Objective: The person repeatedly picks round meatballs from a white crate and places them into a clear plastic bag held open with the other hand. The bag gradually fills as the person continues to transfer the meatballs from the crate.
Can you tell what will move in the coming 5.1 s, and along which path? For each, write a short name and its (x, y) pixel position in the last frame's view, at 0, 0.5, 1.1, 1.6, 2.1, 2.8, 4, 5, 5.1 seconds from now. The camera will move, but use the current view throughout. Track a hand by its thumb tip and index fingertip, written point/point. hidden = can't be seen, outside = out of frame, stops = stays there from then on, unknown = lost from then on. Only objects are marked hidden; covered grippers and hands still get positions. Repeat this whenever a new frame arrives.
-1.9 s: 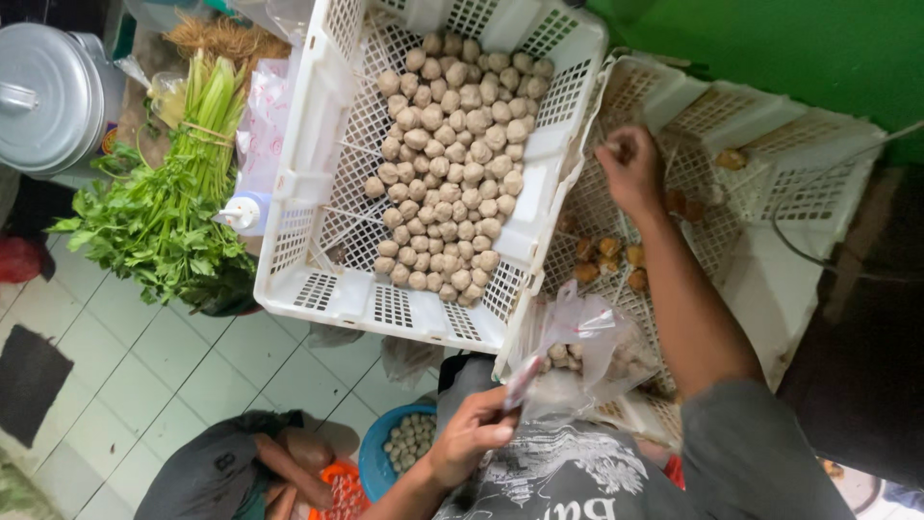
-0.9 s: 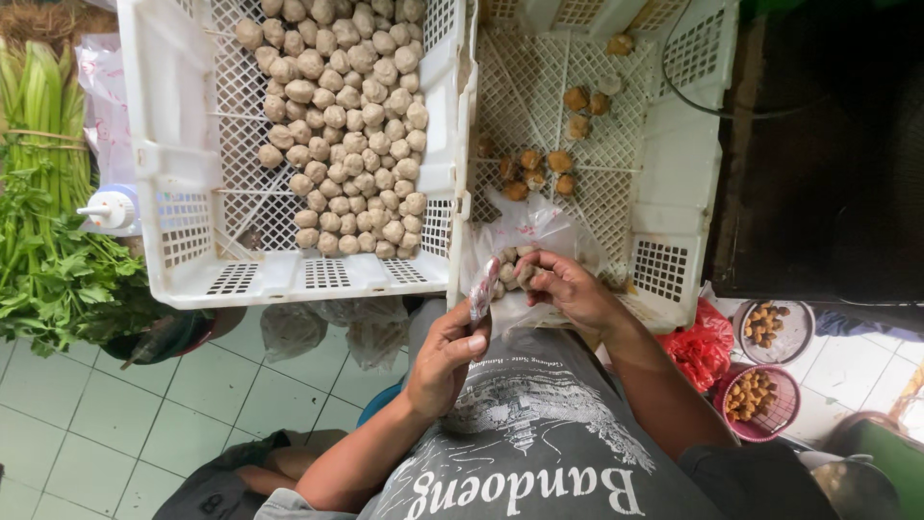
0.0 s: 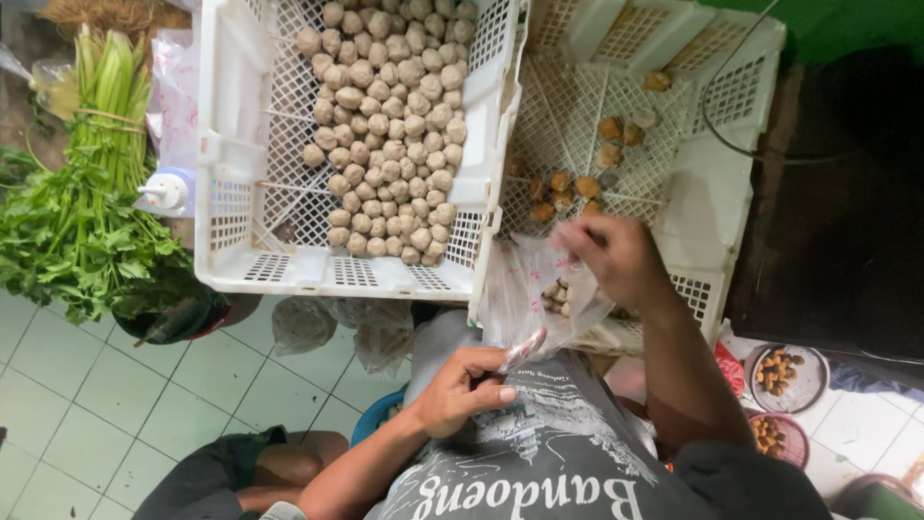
clear plastic bag with red print: (540, 293) (522, 301) (524, 282) (525, 286) (522, 285) (541, 280) (523, 317) (548, 281) (546, 282)
left hand: (513, 394)/(526, 382) (488, 379)/(513, 336) (469, 330)/(492, 269) (460, 354)/(495, 301) (459, 355)/(495, 303) (477, 352)/(504, 288) (511, 394)/(529, 361) (495, 353)/(505, 348) (482, 354)/(509, 329)
right hand: (562, 231)/(561, 248) (455, 127)/(458, 128) (538, 308)/(515, 289) (470, 109)/(459, 86) (458, 90)/(441, 67) (530, 312)/(525, 270) (410, 188)/(383, 172) (560, 292)/(567, 270) (570, 266)/(562, 257)

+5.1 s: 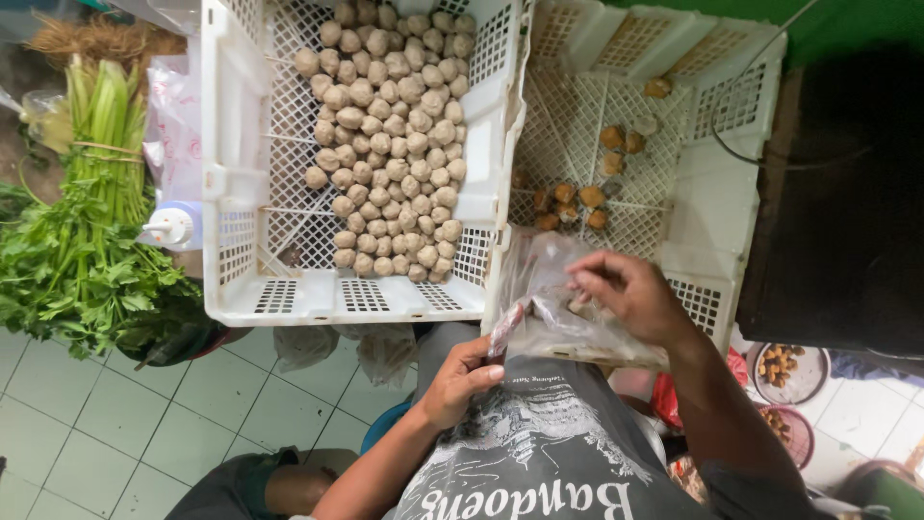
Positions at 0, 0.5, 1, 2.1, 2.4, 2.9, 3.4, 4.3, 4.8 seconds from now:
clear plastic bag with red print: (556, 296) (532, 314) (561, 259) (543, 309) (526, 319) (555, 291) (541, 305) (557, 296) (558, 301)
left hand: (495, 373)/(520, 345) (500, 394)/(520, 343) (485, 365)/(514, 342) (487, 381)/(513, 322) (484, 378)/(511, 323) (503, 362)/(534, 314) (525, 412)/(549, 361) (495, 351)/(516, 289) (507, 383)/(531, 327)
right hand: (579, 279)/(570, 270) (409, 146)/(390, 107) (343, 128)/(328, 97) (429, 164)/(420, 142) (371, 176)/(360, 157) (556, 291)/(540, 278) (467, 164)/(460, 145) (558, 212)/(512, 213) (593, 313)/(613, 303)

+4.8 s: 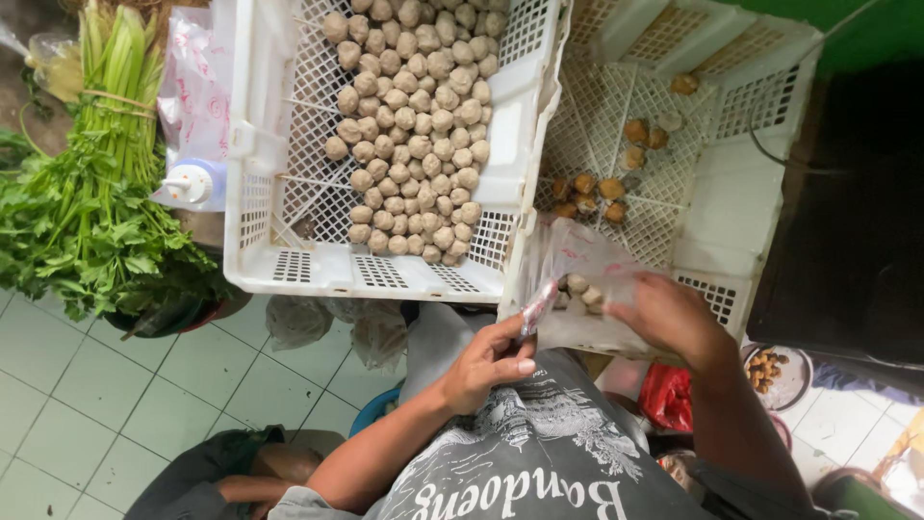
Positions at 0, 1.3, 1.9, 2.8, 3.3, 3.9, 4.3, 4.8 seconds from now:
clear plastic bag with red print: (580, 289) (556, 324) (572, 269) (562, 317) (570, 277) (559, 304) (554, 285) (540, 311)
round gray meatball: hidden hidden hidden hidden hidden (432, 124) (541, 295) hidden
left hand: (525, 368)/(550, 314) (544, 376)/(556, 357) (612, 348)/(639, 321) (507, 352)/(533, 299) (512, 323)/(537, 268) (493, 332)/(524, 291) (494, 314)/(521, 262) (490, 340)/(517, 288)
right hand: (604, 306)/(624, 298) (438, 193)/(416, 180) (601, 299)/(590, 296) (428, 161)/(422, 142) (573, 314)/(559, 289) (439, 130)/(435, 109) (550, 288)/(542, 281) (416, 125)/(414, 102)

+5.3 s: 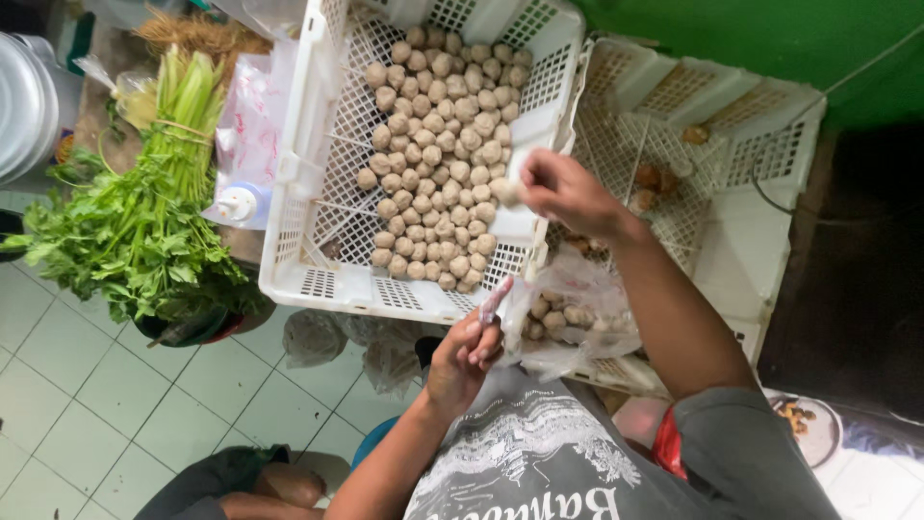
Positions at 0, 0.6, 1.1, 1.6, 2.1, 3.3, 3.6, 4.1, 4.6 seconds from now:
clear plastic bag with red print: (575, 313) (560, 328) (565, 313) (590, 303) (673, 292) (392, 234) (383, 239) (378, 230) (372, 217)
left hand: (472, 325)/(508, 287) (480, 352)/(516, 310) (485, 328)/(512, 287) (566, 348)/(569, 356) (539, 402)/(573, 362) (260, 339)/(282, 271) (231, 355)/(283, 281) (234, 345)/(297, 278) (298, 337)/(342, 291)
right hand: (521, 197)/(529, 189) (450, 171)/(448, 153) (520, 193)/(507, 183) (624, 329)/(627, 295) (773, 258)/(799, 257) (465, 147)/(461, 125) (469, 150)/(480, 137) (458, 170)/(458, 139) (407, 263)/(385, 254)

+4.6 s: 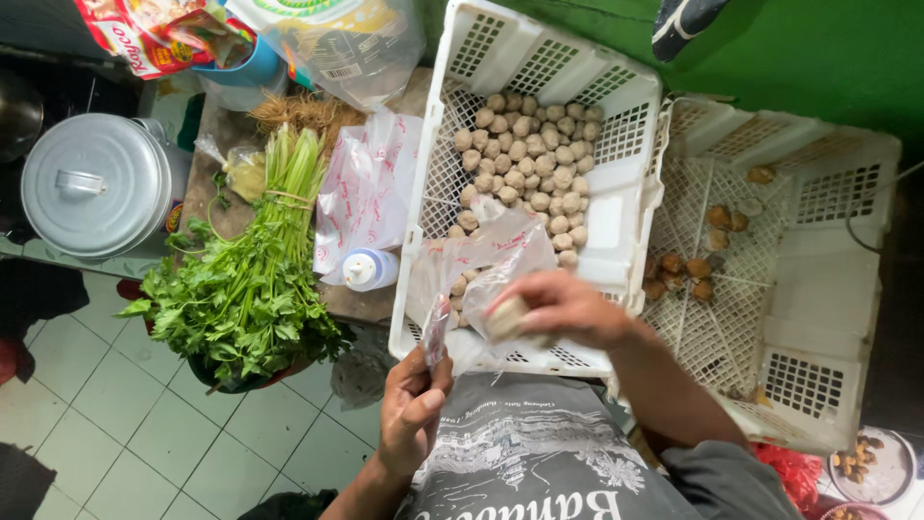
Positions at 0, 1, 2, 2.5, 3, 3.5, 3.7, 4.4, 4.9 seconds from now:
clear plastic bag with red print: (487, 277) (485, 292) (476, 291) (482, 286) (485, 271) (478, 285) (479, 282) (472, 294) (480, 283)
left hand: (432, 397)/(457, 347) (386, 403)/(408, 323) (355, 373)/(380, 302) (379, 377)/(398, 300) (376, 359)/(394, 283) (359, 371)/(383, 299) (367, 363)/(391, 293) (342, 354)/(369, 286) (354, 356)/(378, 288)
right hand: (521, 320)/(492, 310) (549, 191)/(543, 164) (525, 162)/(518, 183) (518, 159)/(528, 140) (432, 299)/(423, 275) (497, 183)/(509, 146) (509, 171)/(514, 149) (460, 250)/(453, 252) (530, 204)/(525, 183)

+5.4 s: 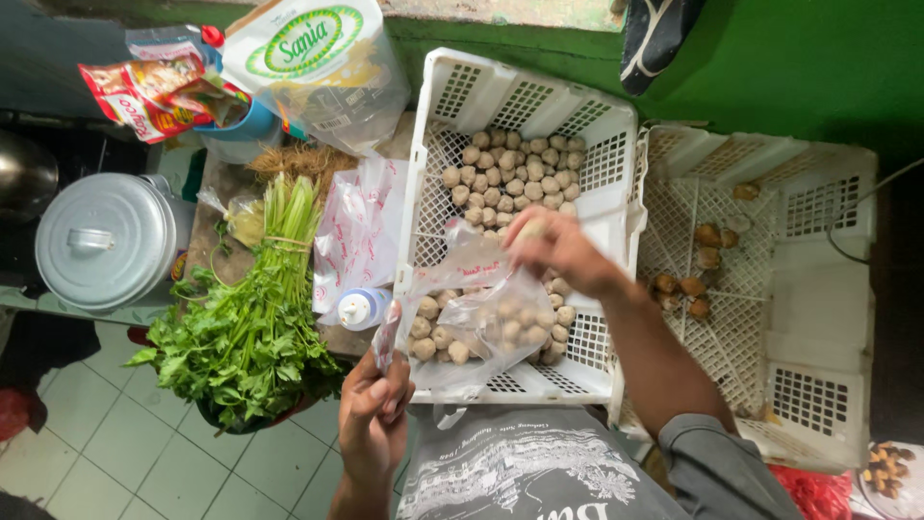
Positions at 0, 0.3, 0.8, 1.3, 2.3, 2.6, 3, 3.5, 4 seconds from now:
left hand: (376, 386)/(397, 318) (349, 378)/(371, 312) (370, 378)/(390, 310) (348, 386)/(374, 321) (378, 376)/(396, 314) (348, 368)/(371, 308) (360, 383)/(382, 319) (347, 374)/(369, 314) (373, 358)/(401, 311)
right hand: (506, 251)/(502, 244) (501, 209)/(503, 212) (492, 239)/(486, 215) (546, 196)/(544, 176) (509, 202)/(507, 186) (473, 204)/(463, 215) (495, 162)/(496, 155) (506, 188)/(506, 166) (488, 252)/(468, 271)

